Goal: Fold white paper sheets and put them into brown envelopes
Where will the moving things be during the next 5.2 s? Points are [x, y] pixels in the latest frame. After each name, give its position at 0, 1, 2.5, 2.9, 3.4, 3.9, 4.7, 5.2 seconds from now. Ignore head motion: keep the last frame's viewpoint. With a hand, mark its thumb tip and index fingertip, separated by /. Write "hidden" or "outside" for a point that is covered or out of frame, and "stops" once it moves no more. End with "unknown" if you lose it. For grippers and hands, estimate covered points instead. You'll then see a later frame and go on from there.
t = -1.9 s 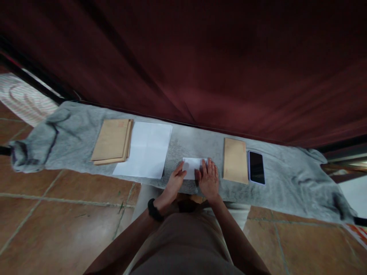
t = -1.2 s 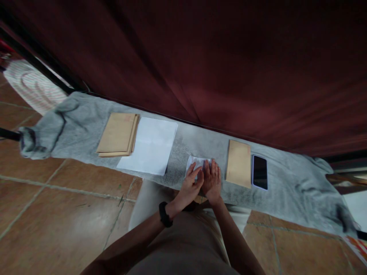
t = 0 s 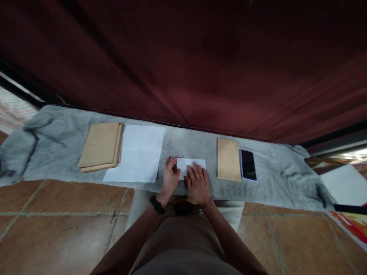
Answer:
folded white paper: [191, 168] [192, 169] [200, 153] [193, 169] [191, 168] [192, 168] [189, 170] [189, 171]
left hand: [178, 170]/[178, 159] [179, 170]/[181, 160] [183, 163]/[184, 164] [179, 180]/[184, 181] [179, 179]/[185, 174] [190, 176]/[187, 164] [114, 156]/[103, 148] [98, 153]/[77, 149]
right hand: [188, 177]/[189, 166] [195, 186]/[199, 173] [212, 165]/[217, 152] [201, 187]/[196, 176] [195, 180]/[193, 170] [194, 181]/[192, 172] [190, 181]/[190, 169] [190, 178]/[192, 166]

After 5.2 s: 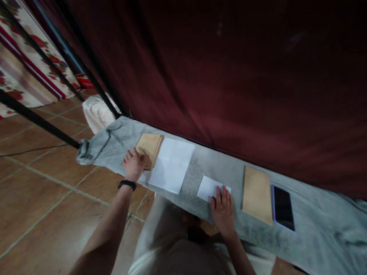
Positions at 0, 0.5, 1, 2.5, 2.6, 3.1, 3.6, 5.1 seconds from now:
left hand: [145, 155]/[133, 149] [210, 195]/[209, 181] [213, 205]/[217, 191] [212, 202]/[217, 190] [212, 202]/[217, 190] [207, 187]/[205, 173] [206, 185]/[202, 170] [217, 214]/[218, 195]
right hand: [213, 199]/[217, 188] [209, 195]/[211, 183] [219, 199]/[220, 187] [229, 195]/[226, 191] [227, 197]/[223, 193] [230, 194]/[228, 196] [227, 194]/[225, 192] [219, 213]/[220, 199]

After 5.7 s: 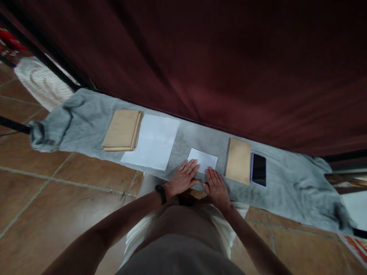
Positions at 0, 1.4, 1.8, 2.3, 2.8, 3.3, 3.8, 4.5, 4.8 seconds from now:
left hand: [198, 181]/[200, 167] [194, 158]/[190, 160] [195, 159]/[193, 155] [203, 167]/[195, 146] [205, 167]/[199, 147] [206, 168]/[202, 148] [198, 165]/[196, 150] [190, 163]/[188, 158] [192, 162]/[188, 160]
right hand: [205, 184]/[206, 171] [211, 167]/[210, 166] [210, 167]/[210, 170] [206, 170]/[206, 173] [205, 171]/[204, 173] [205, 172]/[203, 174] [211, 169]/[210, 173] [208, 168]/[208, 173] [212, 166]/[210, 169]

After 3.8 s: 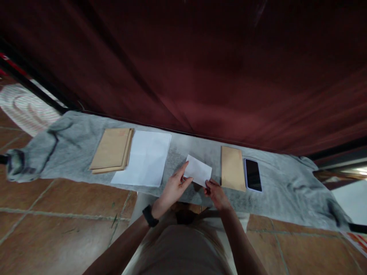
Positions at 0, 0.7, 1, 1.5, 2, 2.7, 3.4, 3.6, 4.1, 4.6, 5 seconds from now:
folded white paper: [198, 170] [194, 173] [196, 172] [196, 171] [195, 170] [194, 169] [194, 172] [193, 172] [190, 174] [191, 174] [206, 169]
brown envelope: [111, 148] [111, 148] [111, 148] [111, 148] [111, 148] [111, 148] [111, 148] [111, 148] [111, 147] [79, 152] [153, 156]
left hand: [192, 178]/[189, 163] [185, 176]/[182, 172] [186, 176]/[182, 173] [186, 176]/[182, 164] [193, 178]/[193, 168] [190, 177]/[194, 166] [192, 185]/[191, 172] [190, 189]/[188, 176] [118, 151]/[104, 149] [82, 160]/[74, 161] [162, 168]/[156, 173]
right hand: [206, 181]/[205, 185] [203, 180]/[203, 186] [207, 178]/[206, 180] [200, 180]/[200, 170] [200, 178]/[198, 169] [194, 175]/[194, 166] [197, 176]/[202, 166] [197, 176]/[202, 166] [196, 178]/[201, 167] [196, 178]/[200, 168] [199, 177]/[200, 167]

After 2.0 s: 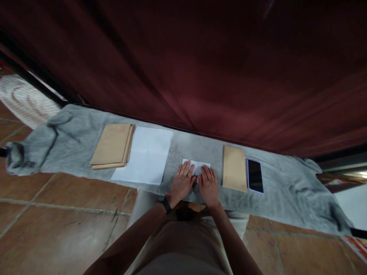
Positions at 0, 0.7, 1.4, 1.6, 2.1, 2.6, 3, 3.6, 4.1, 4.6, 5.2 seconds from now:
folded white paper: [196, 169] [195, 168] [195, 171] [194, 172] [191, 173] [192, 172] [207, 169] stops
brown envelope: [111, 144] [111, 144] [111, 144] [111, 144] [111, 144] [77, 148] [154, 154] [177, 165] [180, 174] [178, 177] [186, 180]
left hand: [194, 177]/[194, 166] [191, 175]/[195, 165] [192, 184]/[192, 171] [190, 188]/[189, 175] [117, 147]/[104, 145] [81, 156]/[73, 156] [162, 166]/[156, 171] [185, 188]/[183, 191] [177, 191]/[182, 160] [178, 193]/[182, 164] [182, 191]/[188, 166]
right hand: [200, 177]/[199, 168] [195, 174]/[195, 165] [198, 175]/[203, 165] [198, 175]/[203, 165] [197, 177]/[202, 166] [197, 177]/[201, 167] [200, 176]/[202, 166] [198, 176]/[194, 172] [200, 179]/[195, 177] [201, 182]/[197, 185] [218, 186]/[212, 182]

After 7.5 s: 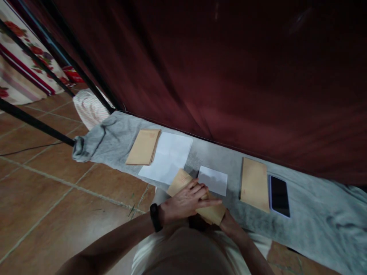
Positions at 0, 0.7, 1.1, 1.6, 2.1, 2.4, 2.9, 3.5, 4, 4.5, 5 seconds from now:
folded white paper: [212, 180] [212, 180] [211, 180] [212, 177] [212, 179] [213, 179] [214, 181] [218, 188] [214, 180] [216, 183] [216, 184]
brown envelope: [196, 197] [176, 163] stops
left hand: [199, 210]/[220, 201] [177, 176]/[190, 156] [175, 181]/[188, 159] [203, 190]/[211, 184] [208, 199]/[211, 187] [208, 196]/[209, 182] [207, 193]/[209, 181] [207, 185]/[205, 171] [204, 178]/[203, 177] [204, 172]/[204, 172] [204, 179]/[205, 173]
right hand: [208, 210]/[206, 204] [217, 193]/[211, 184] [212, 191]/[209, 182] [213, 187]/[211, 178] [212, 185]/[211, 175] [215, 185]/[216, 175] [219, 180]/[221, 172] [228, 184]/[227, 186] [228, 189]/[229, 179] [229, 194]/[223, 188] [227, 191]/[226, 191]

